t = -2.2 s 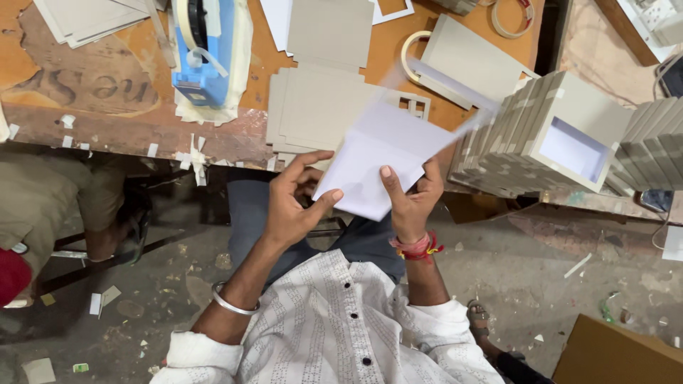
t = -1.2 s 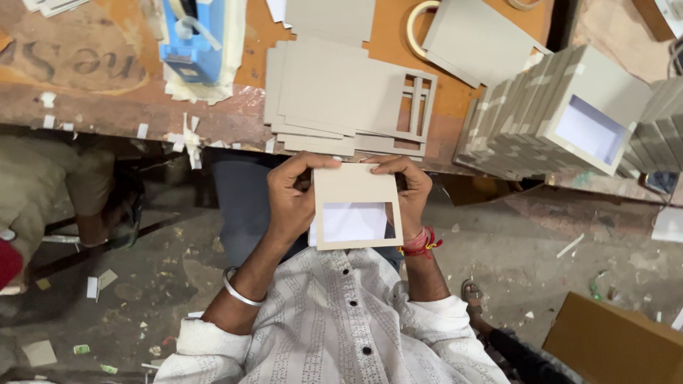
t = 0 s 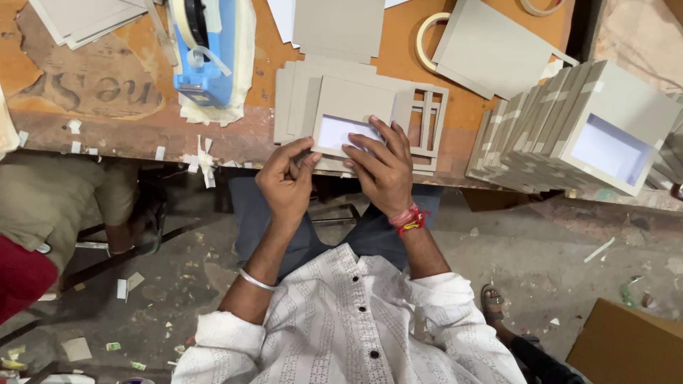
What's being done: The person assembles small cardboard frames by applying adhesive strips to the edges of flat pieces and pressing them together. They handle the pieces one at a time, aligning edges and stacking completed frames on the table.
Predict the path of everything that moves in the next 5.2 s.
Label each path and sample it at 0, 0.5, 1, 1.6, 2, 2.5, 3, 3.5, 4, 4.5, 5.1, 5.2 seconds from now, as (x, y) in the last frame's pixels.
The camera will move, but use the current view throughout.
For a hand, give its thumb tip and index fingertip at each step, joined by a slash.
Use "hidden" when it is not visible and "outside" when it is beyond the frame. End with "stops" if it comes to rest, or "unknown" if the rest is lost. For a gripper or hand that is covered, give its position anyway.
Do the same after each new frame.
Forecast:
left hand: (318, 152)/(310, 141) (312, 154)/(308, 145) (187, 49)/(188, 61) (189, 79)/(179, 84) (202, 119)/(201, 110) (199, 111)/(203, 102) (182, 98)/(156, 85) (194, 100)/(204, 119) (178, 86)/(203, 113) (182, 94)/(203, 124) stops

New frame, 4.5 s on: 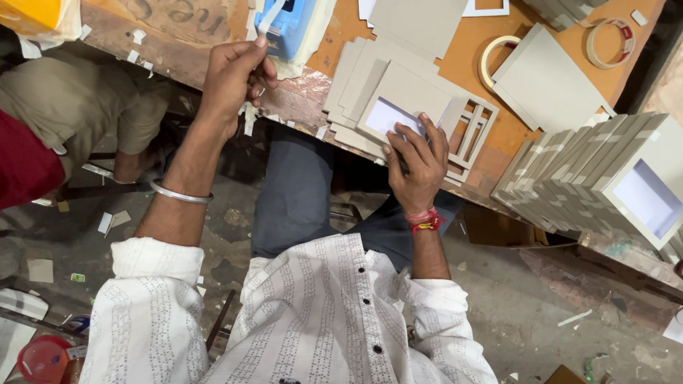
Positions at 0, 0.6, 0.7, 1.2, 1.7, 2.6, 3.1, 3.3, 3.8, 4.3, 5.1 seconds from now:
long strip of white tape: hidden hidden hidden hidden (273, 60) (382, 142) (363, 145) (309, 128) (308, 136) stops
left hand: (261, 39)/(269, 73) (264, 38)/(269, 76) (263, 40)/(266, 76) (250, 42)/(238, 62) (275, 75)/(283, 102) (371, 151)/(363, 185) (351, 148)/(353, 181) (303, 134)/(311, 168) (319, 150)/(309, 177) (270, 5)/(268, 11) (275, 9)/outside

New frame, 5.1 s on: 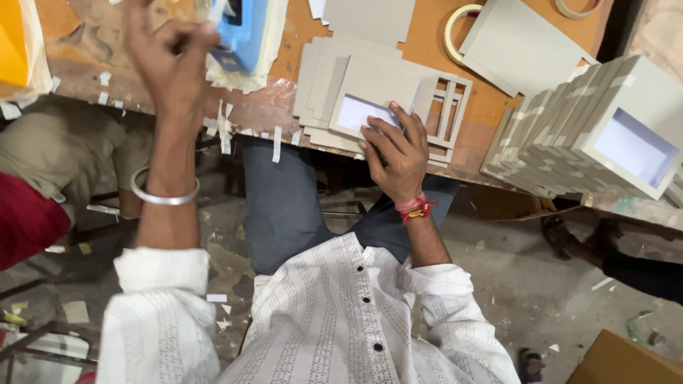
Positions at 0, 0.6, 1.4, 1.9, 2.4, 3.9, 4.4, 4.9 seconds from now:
grey cardboard window frame box: (375, 100) (373, 100) (375, 105) (375, 103) (376, 106) (377, 119) (351, 157) (379, 148)
short piece of white tape: hidden (275, 115) (323, 126) (318, 127) (356, 140) (357, 153) (354, 178) hidden
short piece of white tape: hidden (254, 105) (302, 99) (291, 108) (322, 110) (320, 128) (301, 142) (298, 128)
left hand: (215, 31)/outside (288, 131)/(247, 96) (326, 131)/(290, 85) (328, 134)/(286, 101) (352, 135)/(315, 104) (351, 155)/(313, 123) (356, 179)/(301, 136) (334, 154)/(293, 124)
right hand: (365, 139)/(366, 130) (364, 140)/(364, 132) (366, 141)/(366, 134) (367, 141)/(366, 135) (367, 142)/(366, 135) (369, 160)/(362, 154) (361, 190)/(368, 175) (376, 181)/(386, 168)

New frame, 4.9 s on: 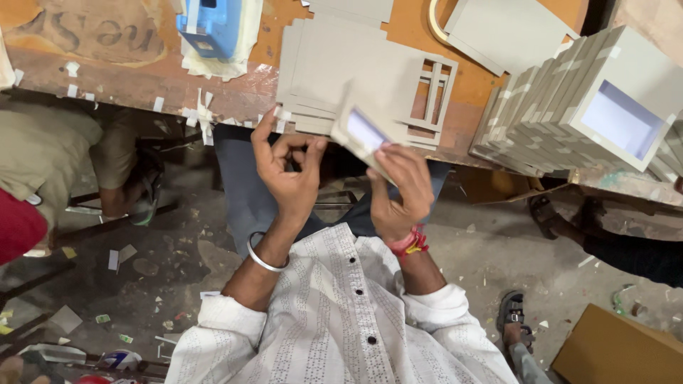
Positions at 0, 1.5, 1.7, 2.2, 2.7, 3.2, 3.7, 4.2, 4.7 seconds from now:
grey cardboard window frame box: (368, 130) (357, 89) (357, 92) (361, 93) (362, 96) (360, 98) (362, 95) (300, 203) (356, 186)
short piece of white tape: hidden (328, 70) (327, 75) (333, 72) (333, 76) (334, 79) (341, 73) (348, 111) (356, 150)
short piece of white tape: (283, 113) (325, 93) (318, 85) (319, 87) (312, 116) (353, 147) (339, 185) (322, 231) (346, 230)
left hand: (322, 139)/(278, 109) (330, 121)/(322, 86) (327, 123)/(316, 84) (327, 121)/(315, 88) (323, 129)/(311, 111) (355, 134)/(352, 151) (352, 129)/(342, 147) (324, 237)/(305, 210) (340, 230)/(332, 214)
right hand: (366, 165)/(375, 150) (356, 130)/(367, 72) (356, 132)/(370, 88) (367, 135)/(374, 93) (367, 137)/(376, 97) (369, 140)/(380, 100) (363, 143)/(384, 90) (341, 252)/(325, 209) (353, 250)/(374, 209)

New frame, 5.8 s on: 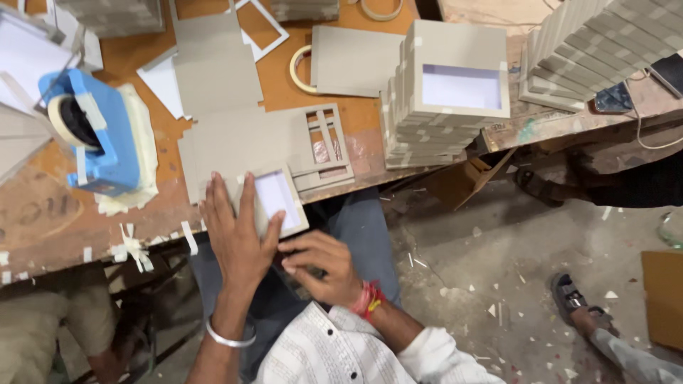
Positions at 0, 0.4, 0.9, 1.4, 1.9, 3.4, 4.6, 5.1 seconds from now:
grey cardboard window frame box: (267, 205) (255, 196) (249, 184) (254, 183) (252, 180) (251, 182) (260, 220) (262, 210)
short piece of white tape: (241, 179) (223, 170) (233, 158) (240, 156) (242, 152) (239, 153) (254, 189) (280, 176)
short piece of white tape: hidden hidden hidden hidden hidden (60, 200) (179, 216) (186, 226)
short piece of white tape: hidden hidden hidden hidden hidden hidden (254, 239) (240, 244)
left hand: (280, 212)/(248, 175) (267, 198)/(236, 168) (243, 223)/(226, 211) (239, 222)/(234, 215) (234, 219)/(234, 214) (103, 207)/(43, 219) (257, 242)/(186, 227) (241, 241)/(181, 231)
right hand: (288, 265)/(289, 259) (307, 237)/(307, 233) (294, 224)/(293, 191) (294, 213)/(268, 176) (292, 215)/(260, 178) (291, 213)/(257, 181) (297, 259)/(274, 221) (279, 274)/(279, 227)

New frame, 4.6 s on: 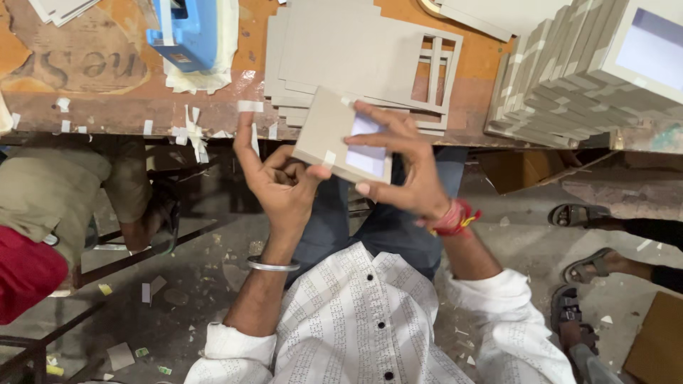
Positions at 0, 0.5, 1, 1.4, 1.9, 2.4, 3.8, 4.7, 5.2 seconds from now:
grey cardboard window frame box: (344, 139) (350, 128) (354, 96) (424, 116) outside outside stops
short piece of white tape: (346, 100) (380, 95) (322, 73) (375, 124) outside outside stops
short piece of white tape: (250, 106) (258, 120) (247, 53) (255, 79) (248, 69) (246, 70) (245, 71) (254, 79) (255, 78)
short piece of white tape: (330, 158) (319, 159) (392, 94) (525, 74) outside outside stops
left hand: (325, 161)/(252, 121) (313, 155)/(250, 123) (281, 77)/(237, 58) (268, 74)/(247, 70) (275, 79)/(241, 63) (277, 79)/(242, 64) (274, 89)/(243, 75) (275, 90)/(253, 78) (274, 85)/(247, 72)
right hand: (364, 193)/(349, 144) (337, 202)/(356, 153) (356, 159)/(368, 125) (454, 156)/(456, 153) outside (650, 93)/outside (539, 213)/outside (415, 120)/(430, 77) (416, 122)/(428, 90)

